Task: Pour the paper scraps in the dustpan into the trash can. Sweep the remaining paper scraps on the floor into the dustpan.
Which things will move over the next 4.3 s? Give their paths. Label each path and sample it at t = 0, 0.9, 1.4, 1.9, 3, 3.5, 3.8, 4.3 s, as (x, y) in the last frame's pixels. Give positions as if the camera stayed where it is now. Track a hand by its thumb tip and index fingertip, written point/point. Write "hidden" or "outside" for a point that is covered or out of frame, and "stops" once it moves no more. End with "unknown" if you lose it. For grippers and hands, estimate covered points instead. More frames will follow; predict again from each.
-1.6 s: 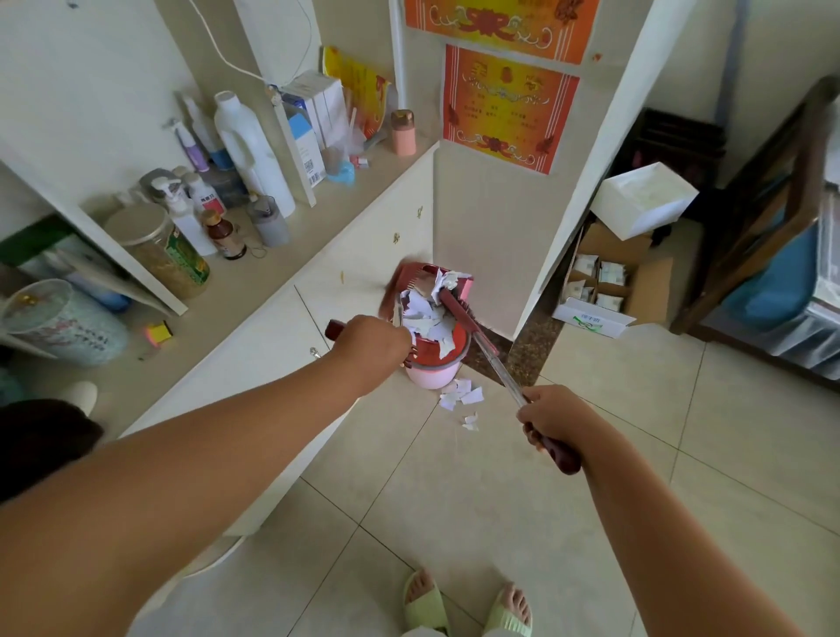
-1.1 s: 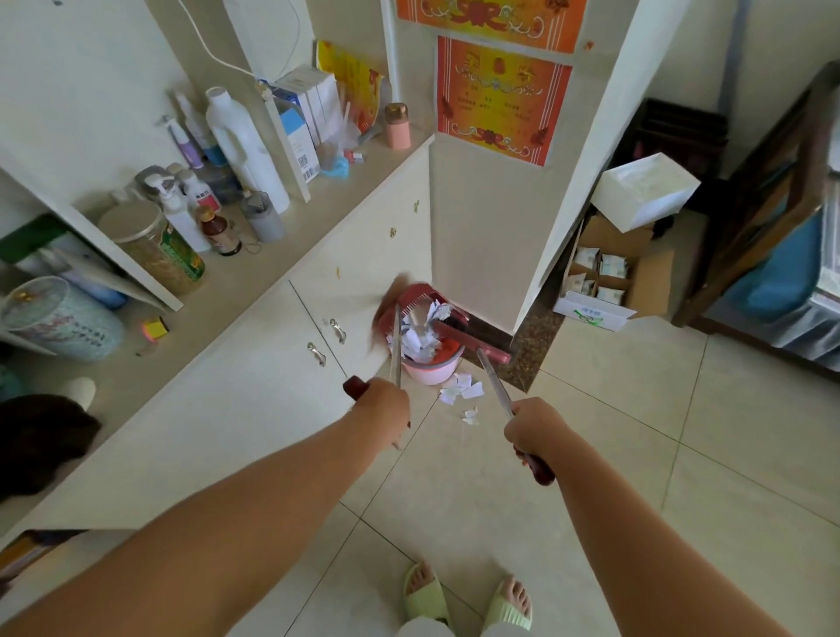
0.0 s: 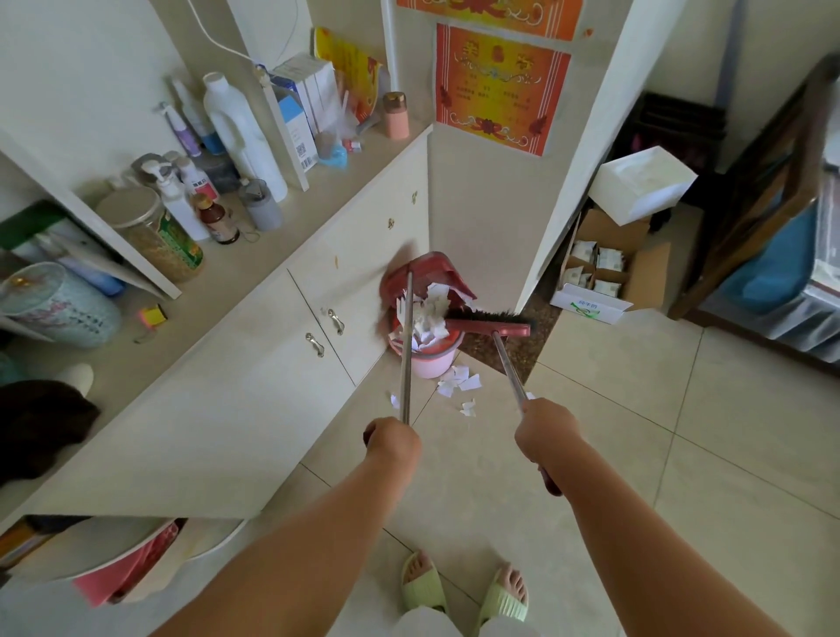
red long-handled dustpan: (425, 289) (425, 296) (440, 362) (396, 583) outside (359, 525) (372, 451) (377, 414)
red broom with metal handle: (507, 361) (496, 391) (540, 437) (507, 577) outside (480, 482) (490, 404) (483, 401)
bunch of white paper scraps: (424, 317) hidden hidden hidden (426, 337) stops
small bunch of white paper scraps: (459, 384) (459, 384) (459, 384) (459, 384) (459, 384) (459, 384) (459, 384) (446, 402)
left hand: (381, 447)/(388, 435) (404, 476)/(405, 463) (488, 486)/(454, 477) (455, 636)/outside outside (338, 510)/(305, 553) (349, 447)/(321, 477) (340, 400)/(312, 425)
right hand: (532, 423)/(525, 408) (553, 454)/(535, 445) (575, 488)/(583, 498) outside outside (492, 529)/(488, 530) (496, 438)/(482, 441) (517, 455)/(503, 448)

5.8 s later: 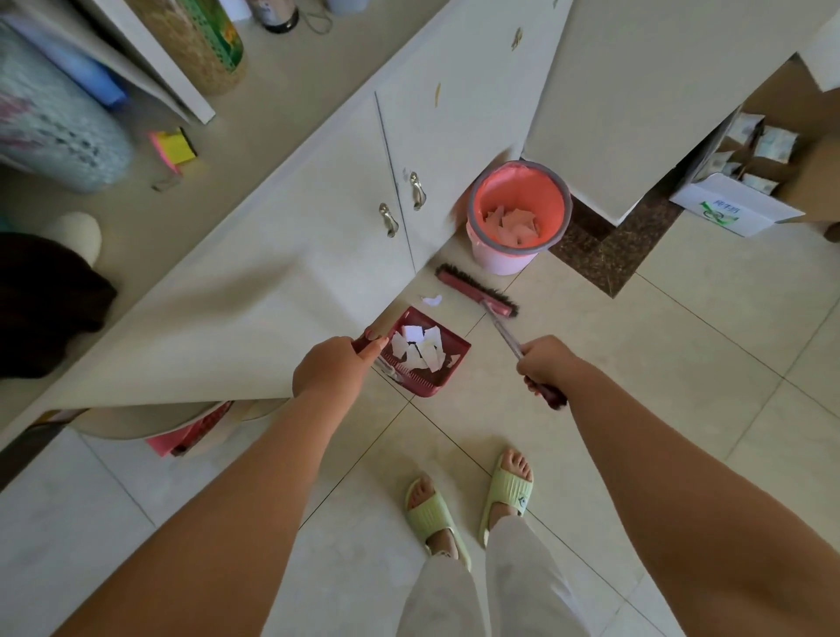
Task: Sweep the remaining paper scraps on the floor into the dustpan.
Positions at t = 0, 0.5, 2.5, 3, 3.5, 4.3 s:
red long-handled dustpan: (423, 352) (417, 363) hidden hidden (698, 243) (498, 451)
red broom with metal handle: (501, 330) (507, 364) (790, 462) (793, 478) (779, 488) (615, 424)
left hand: (378, 335)/(351, 372) (386, 355)/(356, 393) unknown
right hand: (529, 373)/(521, 375) (550, 422)/(535, 414) (801, 531)/(826, 542) (798, 538)/(819, 545) (786, 541)/(792, 555) (636, 477)/(633, 475)

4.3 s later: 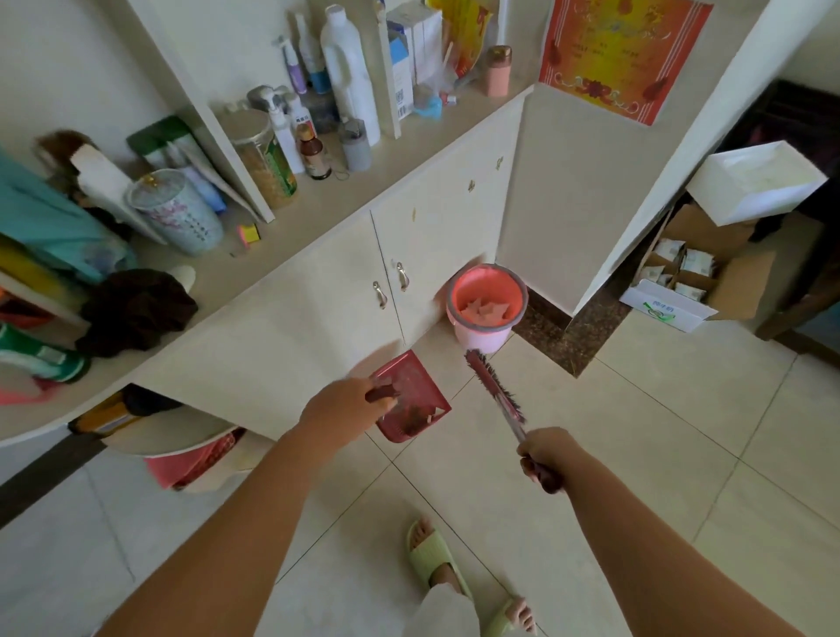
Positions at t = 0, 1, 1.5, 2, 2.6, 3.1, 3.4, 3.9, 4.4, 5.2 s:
red long-handled dustpan: (409, 395) (375, 354) (390, 344) (396, 346) (391, 348) (391, 365) (388, 378) (399, 391) (495, 357) (670, 344)
red broom with metal handle: (511, 415) (451, 331) (478, 278) (484, 271) (490, 302) (453, 361) (450, 387) (476, 425) (578, 483) (750, 597)
pink trash can: (486, 307) (540, 316) (554, 320) (587, 344) stops
few white paper scraps: hidden (467, 267) (467, 267) (468, 259) (437, 304) (411, 337) (381, 389) (389, 402) (476, 360) (647, 353)
left hand: (392, 396)/(376, 410) (359, 366)/(346, 378) (365, 340)/(350, 352) (371, 357)/(351, 367) (362, 358)/(346, 368) (368, 366)/(352, 375) (369, 379)/(350, 389) (373, 385)/(360, 407) (458, 370)/(443, 398) (599, 508)/(592, 485)
right hand: (526, 454)/(522, 452) (454, 346)/(452, 340) (480, 306)/(478, 296) (473, 301)/(471, 302) (520, 331)/(512, 327) (477, 392)/(471, 397) (493, 420)/(477, 413) (505, 472)/(497, 472) (613, 513)/(605, 521) outside

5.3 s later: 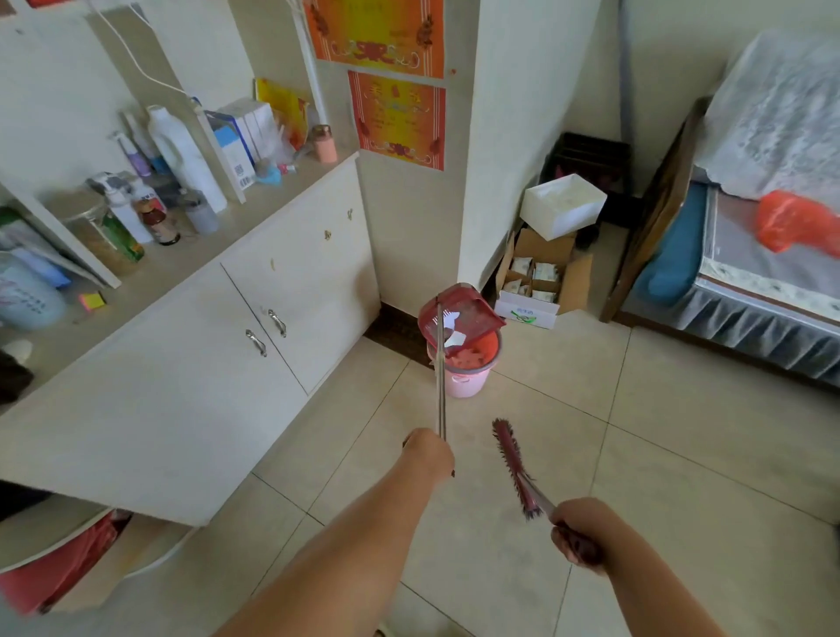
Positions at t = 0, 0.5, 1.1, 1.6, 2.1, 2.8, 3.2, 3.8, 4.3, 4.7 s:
red long-handled dustpan: (459, 317) (473, 313) (451, 316) (323, 471) outside outside hidden hidden hidden hidden
red broom with metal handle: (530, 486) (539, 493) (524, 490) (426, 517) outside outside outside outside outside outside
left hand: (425, 462)/(432, 448) (423, 472)/(426, 468) (454, 454)/(447, 441) (315, 466)/(298, 486) outside unknown
right hand: (561, 527)/(562, 523) (574, 541)/(574, 533) (547, 520)/(545, 512) (450, 520)/(442, 523) outside outside outside outside outside outside

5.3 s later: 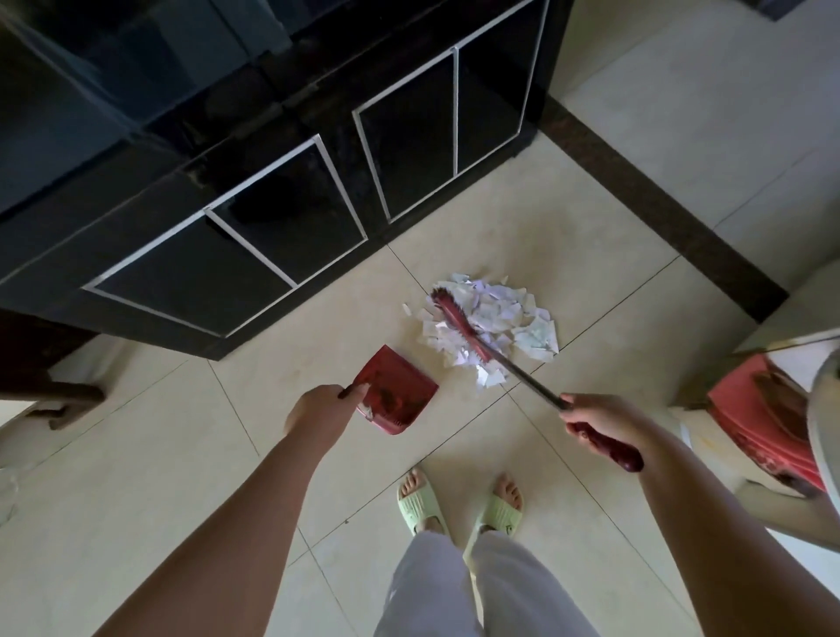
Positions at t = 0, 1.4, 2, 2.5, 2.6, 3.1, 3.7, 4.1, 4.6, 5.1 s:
red long-handled dustpan: (395, 390) (410, 322) (408, 339) (377, 359) (374, 359) (365, 379) (342, 466) (358, 485) (366, 483) (346, 460)
red broom with metal handle: (512, 368) (499, 303) (466, 370) (474, 324) (454, 305) (444, 339) (498, 428) (479, 487) (450, 500) (431, 403)
large pile of white paper scraps: (491, 324) (464, 316) (438, 373) (429, 389) (429, 389) (429, 389) (429, 389) (431, 410) (412, 419) (404, 403)
left hand: (362, 381)/(346, 416) (385, 306)/(368, 335) (378, 319)/(360, 349) (340, 349)/(327, 384) (333, 355)/(322, 390) (313, 375)/(306, 412) (294, 440)/(272, 471) (317, 464)/(292, 492) (330, 463)/(315, 495) (303, 455)/(303, 487)
right hand: (567, 425)/(558, 424) (516, 334)/(508, 339) (507, 422)/(490, 399) (510, 377)/(500, 352) (487, 347)/(477, 328) (485, 375)/(478, 368) (550, 500)/(534, 465) (500, 528)/(487, 542) (497, 575)/(484, 531) (454, 445)/(452, 442)

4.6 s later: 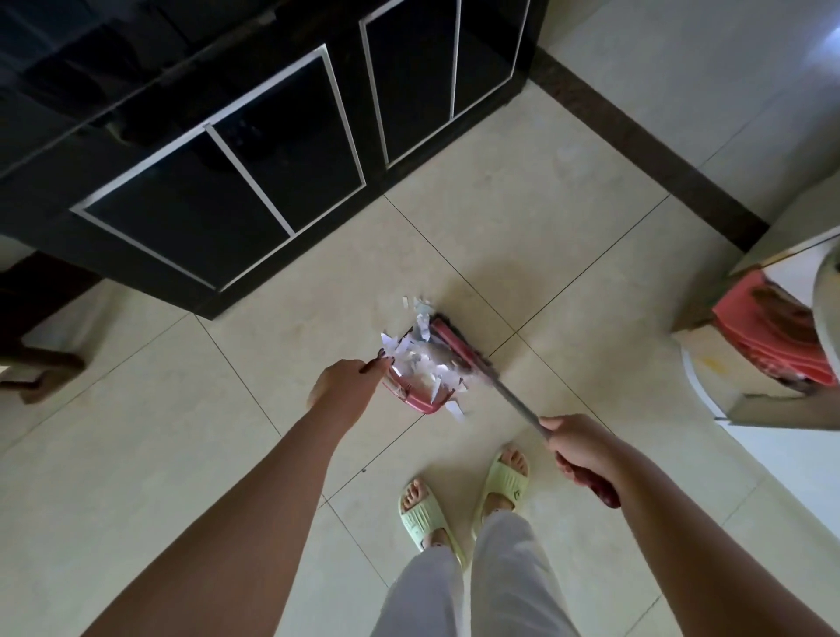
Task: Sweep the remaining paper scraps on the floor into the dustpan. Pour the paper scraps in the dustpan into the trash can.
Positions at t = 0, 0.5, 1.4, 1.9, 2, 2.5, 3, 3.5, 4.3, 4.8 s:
red long-handled dustpan: (423, 373) (397, 356) (405, 376) (397, 379) (393, 384) (418, 406) (624, 517) outside hidden hidden
red broom with metal handle: (504, 391) (473, 304) (540, 353) (448, 393) (440, 404) (470, 422) (649, 548) outside hidden outside
large pile of white paper scraps: (427, 361) (415, 347) (424, 365) (404, 369) (399, 374) (419, 370) (531, 392) (712, 556) outside outside
left hand: (385, 353)/(369, 392) (353, 350)/(352, 388) (359, 368)/(341, 407) (363, 360)/(346, 395) (363, 365)/(345, 399) (399, 374)/(370, 405) (612, 467)/(560, 483) outside unknown
right hand: (565, 449)/(541, 419) (503, 339)/(495, 343) (597, 415)/(577, 381) (480, 441)/(464, 438) (478, 450)/(463, 436) (507, 475)/(489, 448) (663, 613)/(646, 608) outside outside outside

